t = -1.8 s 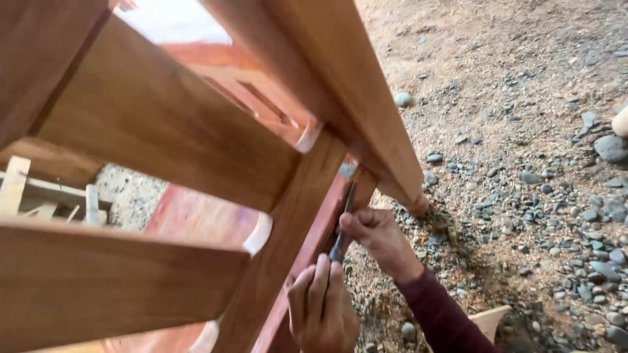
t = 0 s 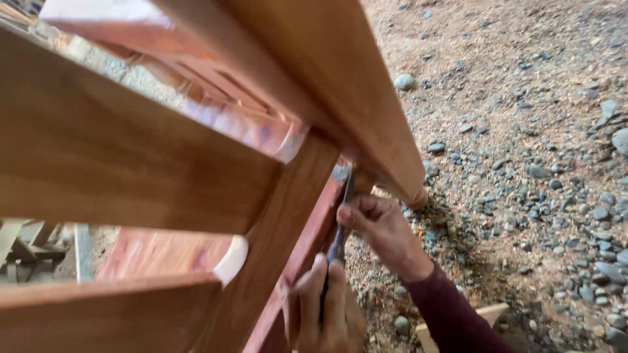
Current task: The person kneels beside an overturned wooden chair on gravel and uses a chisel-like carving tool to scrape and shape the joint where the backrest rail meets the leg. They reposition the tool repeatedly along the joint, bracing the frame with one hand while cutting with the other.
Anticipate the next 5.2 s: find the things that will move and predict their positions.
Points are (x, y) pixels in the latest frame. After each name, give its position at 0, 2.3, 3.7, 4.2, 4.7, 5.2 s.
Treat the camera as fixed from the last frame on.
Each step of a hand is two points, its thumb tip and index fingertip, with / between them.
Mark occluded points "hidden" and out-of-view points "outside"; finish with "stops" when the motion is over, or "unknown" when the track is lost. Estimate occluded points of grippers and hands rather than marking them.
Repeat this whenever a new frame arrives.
black-handled metal chisel: (339, 240) (318, 322) (342, 267) (342, 252) (339, 252) (344, 250)
left hand: (340, 301)/(334, 292) outside unknown
right hand: (340, 215)/(341, 228) (380, 224)/(373, 241) (347, 242)/(360, 207) (348, 232)/(362, 200) (347, 227)/(360, 199) (347, 224)/(357, 197)

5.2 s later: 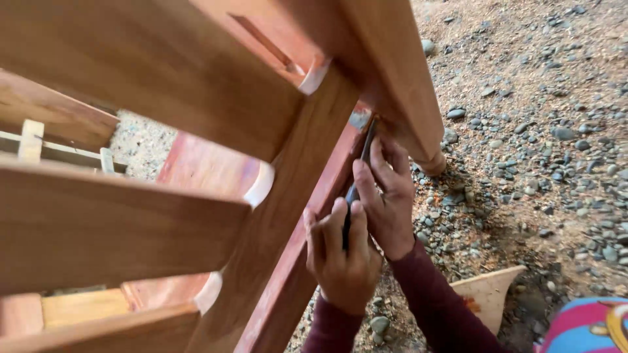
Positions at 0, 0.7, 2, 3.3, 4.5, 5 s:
black-handled metal chisel: (355, 188) (355, 186) (348, 211) stops
left hand: (356, 229)/(356, 204) (356, 226)/(354, 202) (347, 241)/(335, 224) (342, 244)/(332, 229) (347, 239)/(337, 224) (343, 237)/(333, 223)
right hand: (359, 164)/(369, 140) (356, 166)/(362, 147) (346, 185)/(364, 150) (341, 188)/(360, 153) (347, 184)/(369, 149) (342, 190)/(365, 156)

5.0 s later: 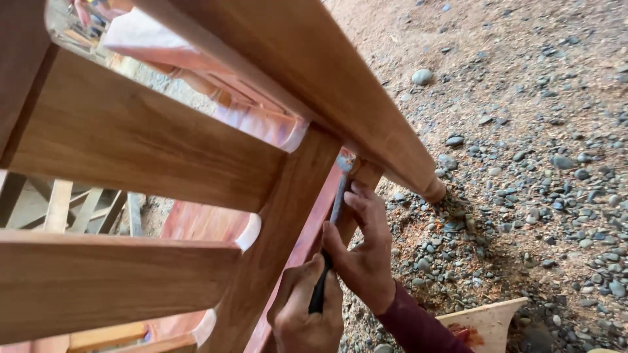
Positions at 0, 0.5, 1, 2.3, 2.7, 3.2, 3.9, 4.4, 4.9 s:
black-handled metal chisel: (328, 245) (330, 249) (335, 234) (336, 238) (329, 234) (333, 244) (327, 244) (328, 236) (331, 229)
left hand: (326, 270)/(316, 258) (330, 279)/(319, 263) (336, 267)/(326, 249) (338, 267)/(326, 253) (331, 269)/(320, 254) (338, 273)/(329, 259) (334, 273)/(323, 259) (337, 264)/(322, 248) (335, 259)/(325, 245)
right hand: (325, 226)/(344, 196) (327, 229)/(343, 201) (334, 220)/(349, 195) (334, 215)/(351, 190) (328, 219)/(343, 194) (334, 226)/(357, 188) (331, 231)/(347, 194) (330, 228)/(348, 192) (332, 222)/(349, 186)

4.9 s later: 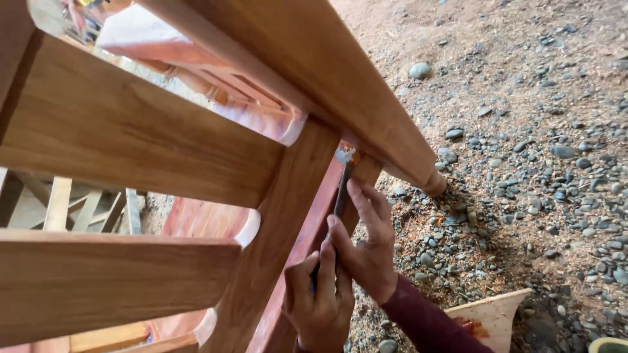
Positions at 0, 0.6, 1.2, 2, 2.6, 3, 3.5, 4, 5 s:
black-handled metal chisel: (333, 228) (335, 222) (334, 239) (338, 221) (329, 233) (338, 237) (336, 234) (336, 244) (337, 226)
left hand: (337, 259)/(326, 245) (343, 256)/(331, 235) (339, 266)/(330, 254) (338, 255)/(331, 238) (338, 268)/(324, 246) (342, 287)/(333, 258) (338, 267)/(331, 246) (340, 273)/(334, 252) (342, 258)/(335, 240)

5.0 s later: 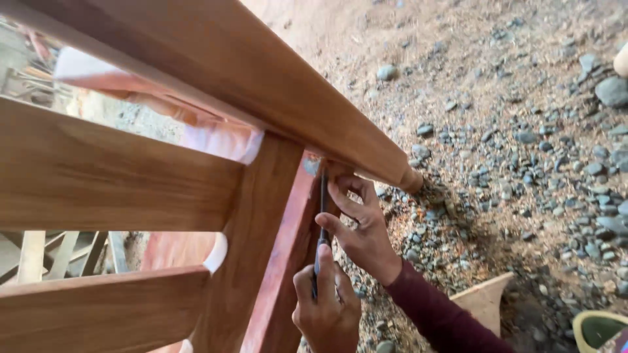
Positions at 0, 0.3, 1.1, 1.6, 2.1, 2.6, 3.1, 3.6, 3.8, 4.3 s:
black-handled metal chisel: (323, 233) (323, 226) (325, 232) (326, 222) (324, 224) (347, 257) (340, 228) (318, 218) (318, 215) (319, 213)
left hand: (332, 265)/(322, 248) (331, 261)/(322, 241) (335, 261)/(327, 247) (336, 256)/(326, 238) (328, 259)/(322, 239) (336, 279)/(345, 264) (332, 258)/(326, 229) (309, 240)/(305, 219) (312, 243)/(308, 221) (313, 241)/(311, 219)
right hand: (320, 221)/(329, 186) (316, 221)/(326, 186) (320, 220)/(328, 184) (321, 221)/(332, 188) (318, 215)/(328, 182) (350, 215)/(340, 205) (343, 187)/(341, 201) (330, 179)/(334, 198) (328, 179)/(332, 198) (327, 176)/(328, 196)

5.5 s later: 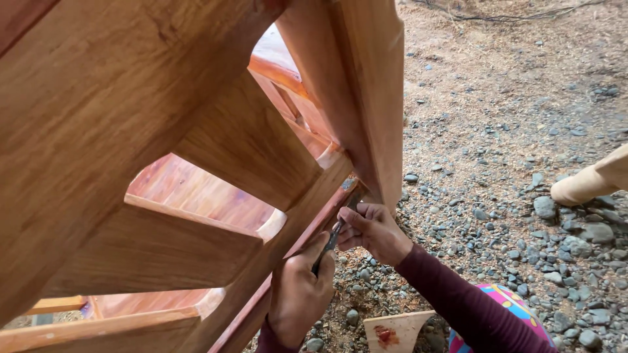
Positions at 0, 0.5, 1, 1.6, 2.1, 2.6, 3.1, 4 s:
black-handled metal chisel: (335, 233) (333, 237) (325, 238) (318, 236) (322, 247) (324, 328) (288, 338) (319, 246)
left hand: (330, 254)/(326, 238) (336, 261)/(324, 232) (327, 258)/(315, 236) (319, 257)/(304, 239) (319, 275)/(301, 248) outside/(310, 329) outside/(276, 351) (321, 279)/(315, 247)
right hand: (349, 209)/(339, 221) (345, 209)/(338, 220) (340, 208)/(337, 220) (333, 207)/(330, 219) (343, 213)/(337, 221) (355, 216)/(354, 184) (339, 276)/(334, 259) (334, 221)/(327, 232)

